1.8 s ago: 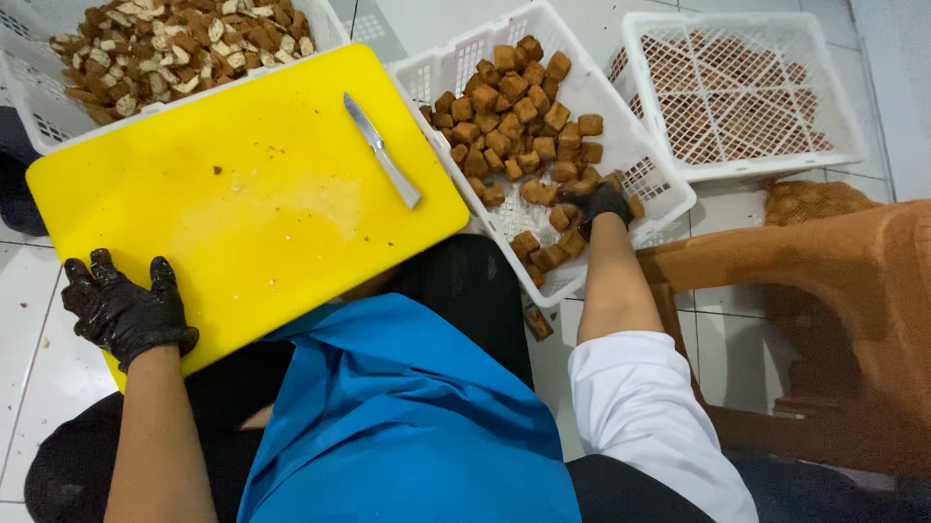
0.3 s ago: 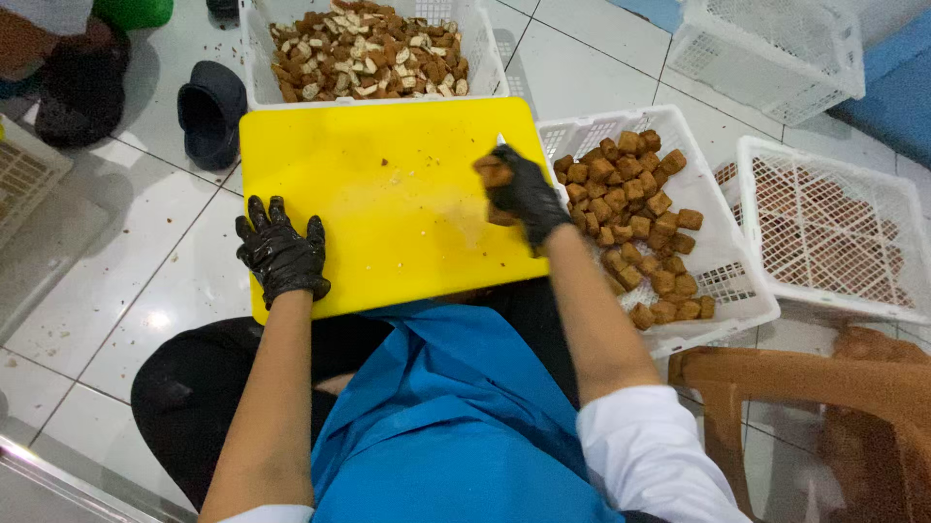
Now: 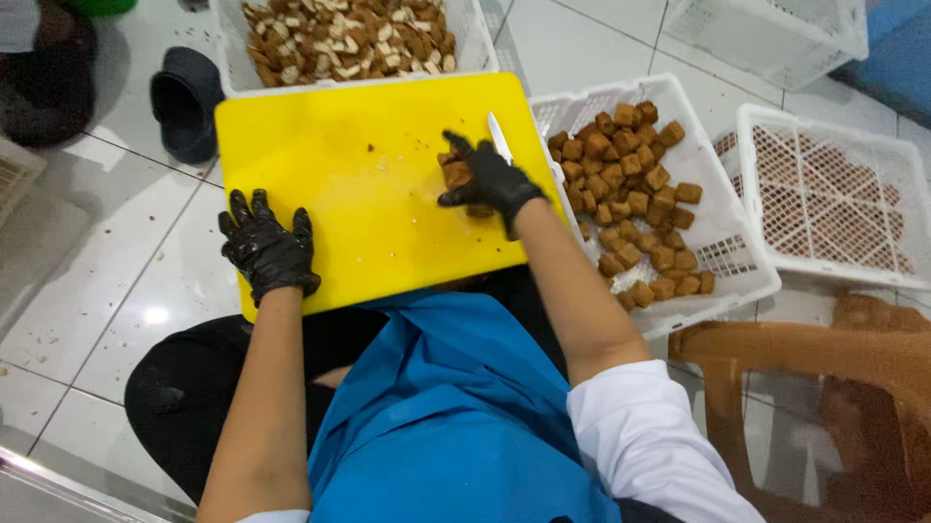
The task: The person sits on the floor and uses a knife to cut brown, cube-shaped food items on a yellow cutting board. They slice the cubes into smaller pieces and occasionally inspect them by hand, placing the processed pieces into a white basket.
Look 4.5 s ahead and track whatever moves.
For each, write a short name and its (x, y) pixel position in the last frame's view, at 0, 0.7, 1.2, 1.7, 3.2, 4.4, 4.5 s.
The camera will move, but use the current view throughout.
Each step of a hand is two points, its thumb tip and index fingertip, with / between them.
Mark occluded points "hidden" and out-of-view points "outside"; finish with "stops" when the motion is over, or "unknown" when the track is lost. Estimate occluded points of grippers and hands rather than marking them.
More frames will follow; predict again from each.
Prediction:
small knife: (499, 138) (499, 138) (499, 138) (499, 138) (499, 138) (518, 158) (494, 164)
handful of fried tofu cubes: hidden hidden (615, 273) (434, 158) (434, 178) stops
left hand: (303, 214)/(257, 193) (302, 214)/(256, 192) (306, 219)/(260, 198) (306, 223)/(261, 204) (311, 229)/(266, 206) (364, 175)/(358, 152) (365, 165)/(347, 127)
right hand: (447, 204)/(445, 134) (598, 269)/(611, 254) (609, 278)/(617, 260) (432, 183)/(425, 141) (588, 251)/(588, 231) (521, 215)/(520, 199) (506, 233)/(503, 212)

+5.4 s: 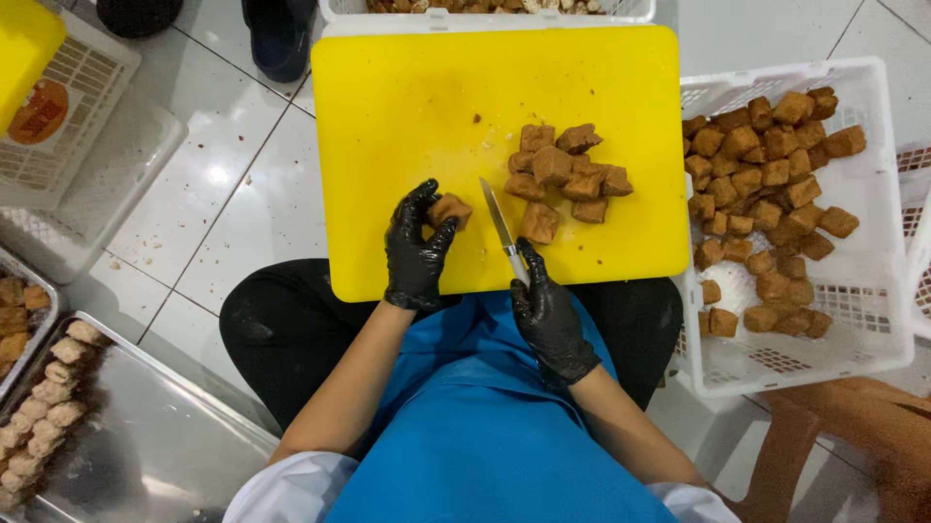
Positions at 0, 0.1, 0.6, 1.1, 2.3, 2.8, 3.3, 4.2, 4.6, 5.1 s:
small knife: (506, 240) (507, 241) (506, 242) (500, 246) (499, 236) (514, 240) (531, 251) (527, 265) (525, 252) (512, 250)
fried tofu cube: (449, 214) (453, 212) (460, 224) (458, 198) (473, 220) (478, 219) (478, 225) (488, 232) stops
left hand: (450, 223)/(433, 191) (452, 225)/(443, 198) (443, 225)/(464, 197) (457, 208)/(439, 172) (470, 217)/(465, 200) (469, 214)/(465, 202) (478, 227)/(472, 198) (476, 210)/(467, 202) (480, 227)/(480, 215) (480, 226)/(481, 219)
right hand: (517, 283)/(524, 241) (517, 284)/(527, 243) (516, 284)/(520, 243) (513, 283)/(515, 245) (509, 292)/(511, 245) (520, 282)/(526, 243) (532, 282)/(542, 241) (518, 299)/(523, 252) (522, 302)/(522, 256) (519, 311)/(515, 259)

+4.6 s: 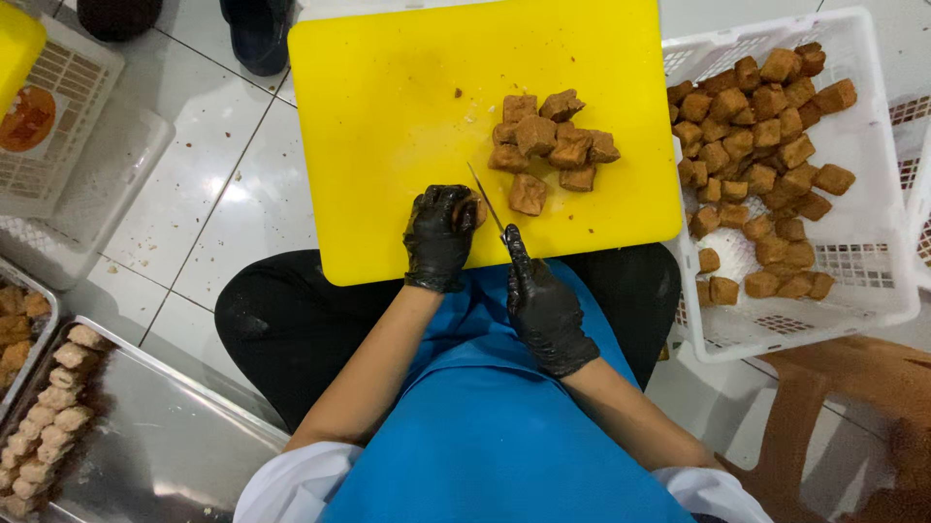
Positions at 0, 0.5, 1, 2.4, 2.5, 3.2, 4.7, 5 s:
small knife: (496, 218) (491, 225) (494, 228) (496, 230) (496, 231) (500, 239) (501, 218) (500, 223)
fried tofu cube: (471, 212) (469, 213) (467, 205) (392, 177) (392, 177) (366, 160) (337, 150) (337, 150)
fried tofu cube: (528, 195) (528, 195) (528, 195) (461, 202) (463, 203) (407, 170) (403, 192) (403, 192)
fried tofu cube: hidden hidden (507, 152) (507, 152) (507, 152) (507, 152) (475, 197) (473, 194)
left hand: (469, 207)/(468, 195) (469, 206)/(468, 199) (460, 196)/(459, 190) (467, 201)/(463, 187) (465, 201)/(464, 188) (446, 173)/(440, 155) (481, 194)/(478, 187) (475, 191)/(475, 179)
right hand: (516, 279)/(511, 232) (515, 289)/(506, 237) (523, 297)/(510, 246) (512, 271)/(522, 271) (513, 270)/(521, 271) (519, 282)/(524, 276) (509, 254)/(518, 251) (509, 253)/(514, 248)

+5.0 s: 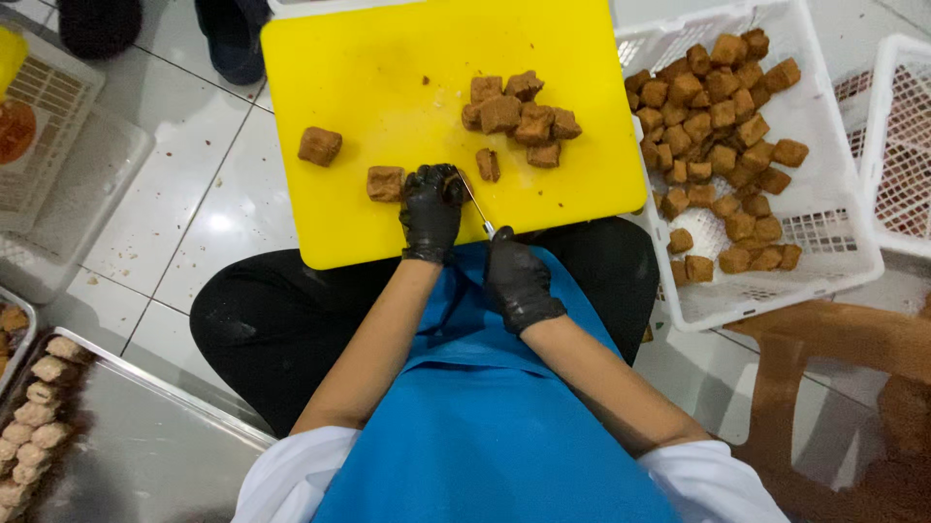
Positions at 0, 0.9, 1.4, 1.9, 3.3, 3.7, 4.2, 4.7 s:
small knife: (482, 215) (483, 214) (499, 206) (488, 215) (499, 221) (507, 202) (504, 201) (492, 202)
fried tofu cube: (320, 145) (320, 145) (320, 145) (320, 145) (423, 141) (404, 117) (377, 83) (377, 83)
fried tofu cube: (452, 186) (403, 159) (403, 159) (403, 159) (449, 159) (432, 138) (407, 109) (407, 109)
fried tofu cube: hidden hidden (464, 192) (464, 192) (467, 185) (447, 165) (423, 140) (423, 140)
fried tofu cube: hidden hidden (470, 93) (470, 93) (470, 93) (470, 93) (481, 175) (475, 177)
left hand: (454, 182)/(454, 171) (482, 127)/(484, 100) (455, 195)/(441, 175) (464, 196)/(466, 182) (473, 202)/(466, 169) (434, 141)/(435, 87) (482, 200)/(463, 160) (469, 190)/(470, 171)
right hand: (492, 243)/(496, 239) (493, 247)/(503, 248) (505, 245)/(520, 241) (507, 257)/(514, 250) (510, 266)/(520, 258) (515, 246)/(527, 242) (510, 240)/(522, 240) (507, 244)/(517, 241)

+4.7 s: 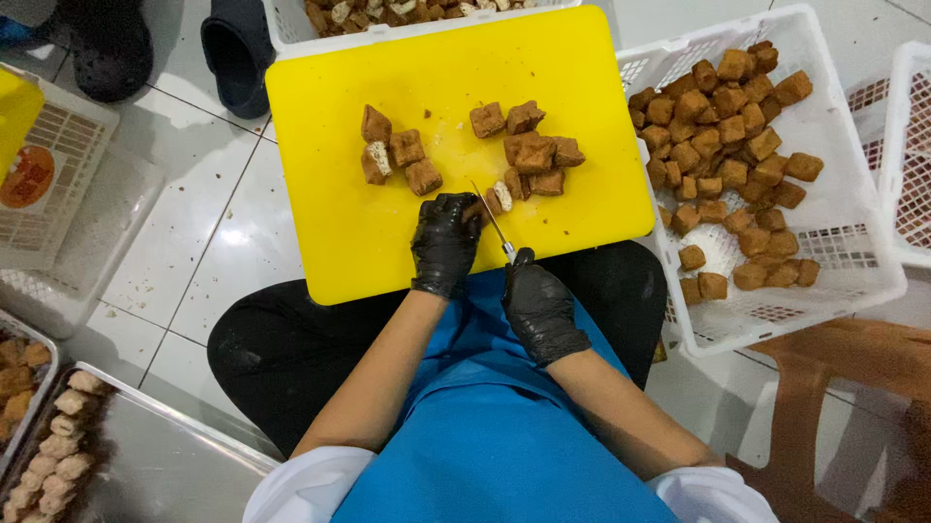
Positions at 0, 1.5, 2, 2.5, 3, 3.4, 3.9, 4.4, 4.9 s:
small knife: (498, 230) (512, 217) (501, 221) (510, 239) (513, 247) (512, 226) (504, 228) (507, 239) (513, 248)
fried tofu cube: (474, 212) (414, 212) stops
fried tofu cube: (487, 119) (480, 205) (478, 203) (463, 183) (458, 163) stops
fried tofu cube: (534, 153) (534, 153) (534, 153) (534, 153) (532, 155) (478, 210) (476, 211) (462, 204) (407, 150)
left hand: (473, 219)/(474, 201) (483, 212)/(479, 188) (481, 206)/(479, 189) (466, 186)/(467, 172) (524, 185)/(524, 143) (485, 213)/(478, 193) (486, 207)/(482, 193) (472, 201)/(468, 187) (529, 169)/(532, 132)
right hand: (513, 272)/(523, 268) (518, 258)/(534, 255) (515, 258)/(525, 259) (525, 287)/(532, 277) (521, 271)/(528, 271) stops

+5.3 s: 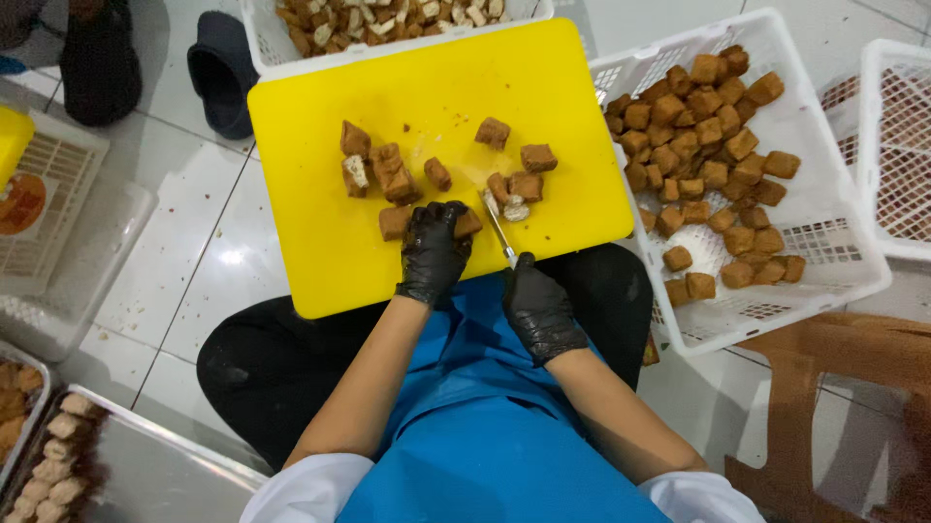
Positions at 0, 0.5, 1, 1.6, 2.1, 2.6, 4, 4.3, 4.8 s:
small knife: (502, 237) (492, 238) (476, 218) (486, 238) (496, 240) (489, 243) (503, 263) (494, 234) (491, 239)
fried tofu cube: (465, 222) (463, 219) (460, 219) (430, 119) (412, 144) stops
fried tofu cube: (493, 134) (493, 134) (493, 134) (493, 134) (455, 224) (445, 219) hidden hidden hidden
fried tofu cube: (538, 157) (538, 157) (538, 157) (538, 157) (538, 157) (538, 157) (521, 160) (462, 224) (463, 219)
left hand: (468, 238)/(465, 209) (463, 223)/(461, 204) (461, 221)/(461, 209) (477, 130)/(455, 101) (470, 242)/(462, 207) (461, 227)/(460, 211) (523, 178)/(518, 145) (459, 236)/(458, 210) (459, 226)/(458, 207)
right hand: (516, 278)/(523, 271) (510, 280)/(520, 278) (498, 257)/(504, 259) (504, 275)/(510, 276) (506, 279)/(520, 275) (506, 284)/(519, 275) (508, 281)/(516, 278) (504, 279)/(518, 275) (508, 279)/(517, 285)

